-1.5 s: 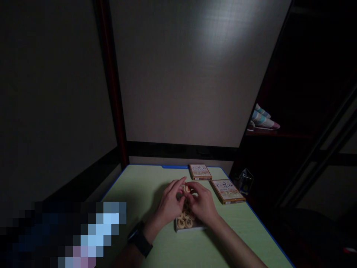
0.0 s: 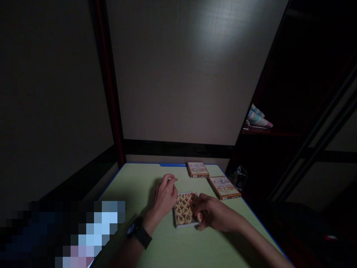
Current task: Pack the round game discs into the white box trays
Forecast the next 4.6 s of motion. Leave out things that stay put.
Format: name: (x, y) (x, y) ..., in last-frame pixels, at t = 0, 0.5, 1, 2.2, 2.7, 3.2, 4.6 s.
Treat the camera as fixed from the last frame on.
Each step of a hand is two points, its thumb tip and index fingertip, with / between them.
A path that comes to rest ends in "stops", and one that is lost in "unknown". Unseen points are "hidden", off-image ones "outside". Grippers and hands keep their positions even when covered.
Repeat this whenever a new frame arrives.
left hand: (172, 187)/(178, 181) (166, 183)/(172, 178) (163, 183)/(168, 181) (164, 183)/(169, 183) (162, 185)/(168, 179) (169, 190)/(175, 189) (170, 195)/(173, 193)
right hand: (202, 228)/(197, 223) (202, 234)/(195, 225) (202, 231)/(198, 229) (212, 228)/(199, 219) (199, 220)/(201, 229) (206, 217)/(202, 223) (177, 183)/(169, 180)

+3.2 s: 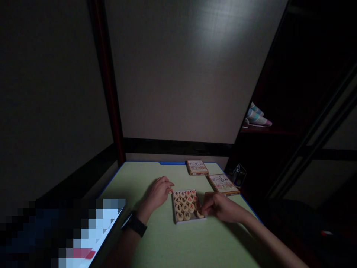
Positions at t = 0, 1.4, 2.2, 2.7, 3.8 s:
round wooden game disc: hidden (170, 191) (177, 186) (184, 195) (196, 212)
round wooden game disc: hidden (172, 177) (185, 184) hidden hidden
left hand: (168, 188)/(175, 187) (170, 193)/(173, 191) (180, 190)/(179, 181) (184, 199)/(186, 186) (184, 183)/(180, 184)
right hand: (206, 214)/(201, 220) (177, 181)/(169, 178) (185, 187)/(181, 184) (182, 202)/(179, 196) (191, 225)/(189, 214)

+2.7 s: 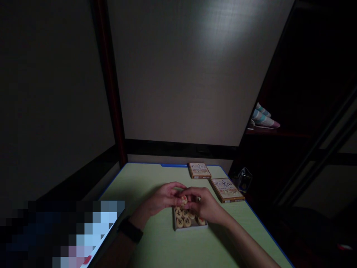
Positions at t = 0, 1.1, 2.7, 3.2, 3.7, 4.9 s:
printed chess box lid: (227, 190) (227, 190) (227, 190) (227, 190) hidden (187, 213)
round wooden game disc: (184, 200) (197, 218) (195, 220) (195, 221) (195, 222) hidden
left hand: (184, 204)/(186, 190) (184, 187)/(181, 188) (180, 197)/(181, 198) (180, 197)/(181, 198) (179, 195)/(181, 198) (177, 194)/(179, 195)
right hand: (182, 207)/(179, 201) (191, 232)/(189, 221) (191, 228)/(191, 220) (191, 228)/(193, 222) unknown

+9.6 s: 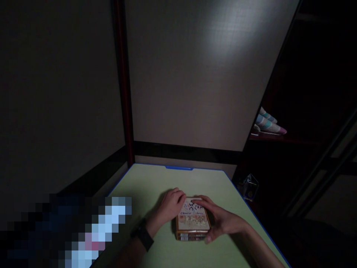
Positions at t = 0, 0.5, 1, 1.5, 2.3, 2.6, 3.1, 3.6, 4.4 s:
white tray of game discs: hidden hidden hidden hidden hidden hidden (195, 225) (194, 218) (193, 215)
printed chess box lid: (192, 215) (193, 215) (194, 214) (194, 215) (194, 214) (194, 214) (196, 203) (204, 192) (217, 195)
left hand: (184, 195)/(186, 201) (184, 194)/(186, 201) (183, 198)/(184, 189) (178, 246)/(187, 198) (179, 244)/(188, 197) (177, 250)/(187, 196) (182, 225)/(183, 184) (183, 241)/(189, 196) (184, 239)/(191, 200)
right hand: (211, 248)/(191, 203) (207, 245)/(191, 202) (213, 224)/(200, 191) (215, 249)/(195, 199) (216, 249)/(197, 198) (215, 246)/(197, 198) (213, 228)/(201, 190) (220, 210)/(209, 183) (223, 203)/(221, 188)

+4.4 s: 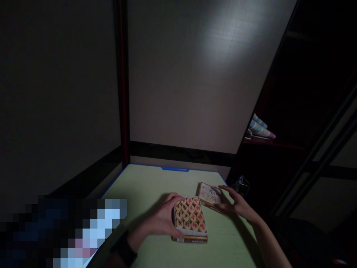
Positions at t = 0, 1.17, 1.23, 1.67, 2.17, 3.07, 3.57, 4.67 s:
white tray of game discs: (190, 217) (158, 174) (155, 173) (141, 176) (143, 179) (155, 176) stops
left hand: (181, 241)/(187, 202) (147, 170)/(159, 166) (145, 169)/(156, 165) (137, 169)/(143, 164) unknown

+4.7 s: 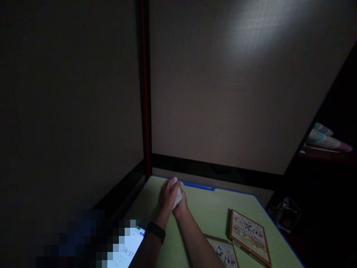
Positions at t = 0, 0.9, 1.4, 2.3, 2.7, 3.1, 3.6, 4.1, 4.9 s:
right hand: (177, 183)/(172, 183) (175, 183)/(171, 183) (171, 187)/(170, 185) stops

